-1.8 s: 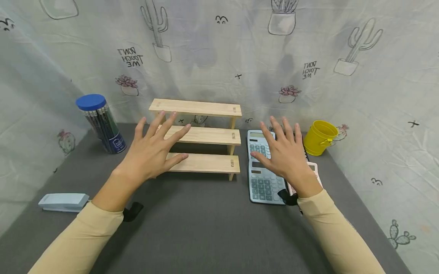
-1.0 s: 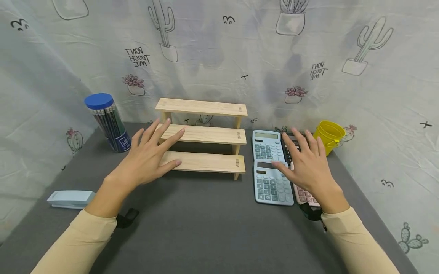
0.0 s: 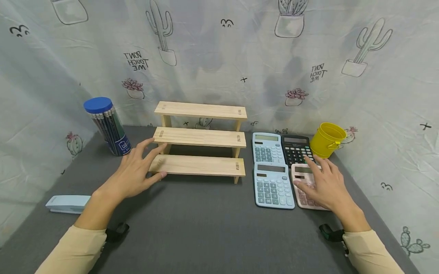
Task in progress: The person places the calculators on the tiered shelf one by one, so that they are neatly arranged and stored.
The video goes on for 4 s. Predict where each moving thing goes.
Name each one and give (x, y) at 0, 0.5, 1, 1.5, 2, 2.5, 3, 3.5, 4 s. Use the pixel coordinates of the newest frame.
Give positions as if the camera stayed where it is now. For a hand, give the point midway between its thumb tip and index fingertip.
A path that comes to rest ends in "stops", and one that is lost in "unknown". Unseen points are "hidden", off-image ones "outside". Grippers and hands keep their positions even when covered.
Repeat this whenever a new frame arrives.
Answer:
pink calculator: (309, 186) (309, 186) (309, 186) (310, 185) (310, 184) (315, 178) (310, 166) (298, 157) (278, 145)
left hand: (162, 160) (158, 164) (158, 163) (154, 160) stops
right hand: (300, 171) (304, 176) (306, 181) (308, 185) (312, 185) (318, 178) (314, 165) (301, 156) (281, 146)

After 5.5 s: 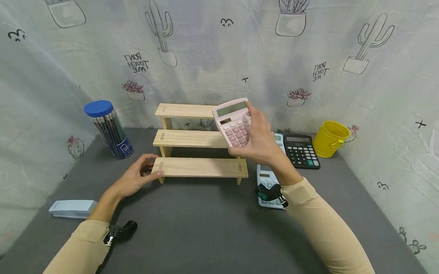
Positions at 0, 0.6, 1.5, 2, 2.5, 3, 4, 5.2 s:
pink calculator: (236, 125) (217, 116) (189, 107) (184, 104) stops
right hand: (235, 126) (218, 116) (184, 110) (176, 110) (174, 106) (174, 108) (182, 110) (240, 147)

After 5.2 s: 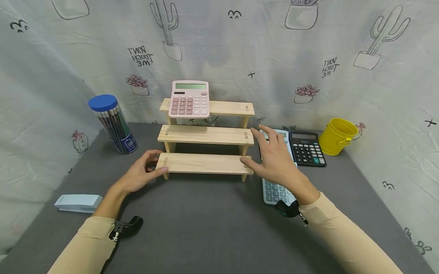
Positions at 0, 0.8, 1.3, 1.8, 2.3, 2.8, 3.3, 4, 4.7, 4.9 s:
light blue calculator: (280, 184) (280, 184) (280, 184) (280, 184) (282, 182) (284, 183) (286, 180) (285, 158) (275, 135) (270, 126)
right hand: (245, 144) (267, 160) (273, 167) (274, 172) (272, 175) (275, 179) (283, 175) (282, 154) (271, 130) (264, 122)

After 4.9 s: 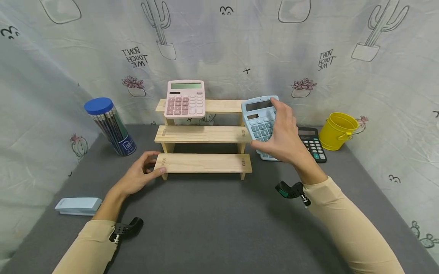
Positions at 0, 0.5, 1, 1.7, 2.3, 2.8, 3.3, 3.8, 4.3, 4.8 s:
light blue calculator: (264, 123) (245, 111) (235, 102) (227, 100) stops
right hand: (260, 119) (239, 107) (229, 98) (219, 95) (214, 96) (216, 96) (217, 96) (217, 95) (216, 96) (222, 96)

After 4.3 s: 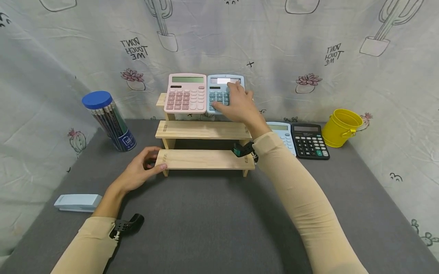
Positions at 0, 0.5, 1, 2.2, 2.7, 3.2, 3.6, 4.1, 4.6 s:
right hand: (219, 91) (225, 91) (251, 99) (297, 128) (304, 131) (307, 135) (306, 137) (307, 141) (306, 142)

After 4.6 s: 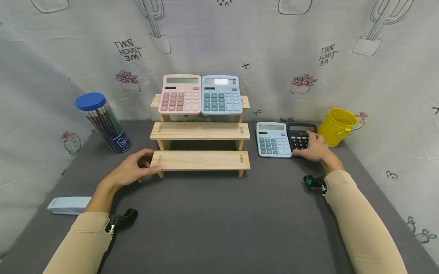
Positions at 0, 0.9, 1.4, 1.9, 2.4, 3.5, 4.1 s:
black calculator: (305, 140) (308, 143) (312, 146) (305, 144) (292, 141) (248, 146) (223, 150)
right hand: (301, 141) (307, 142) (314, 144) (305, 145) (291, 143) (250, 151) (226, 154)

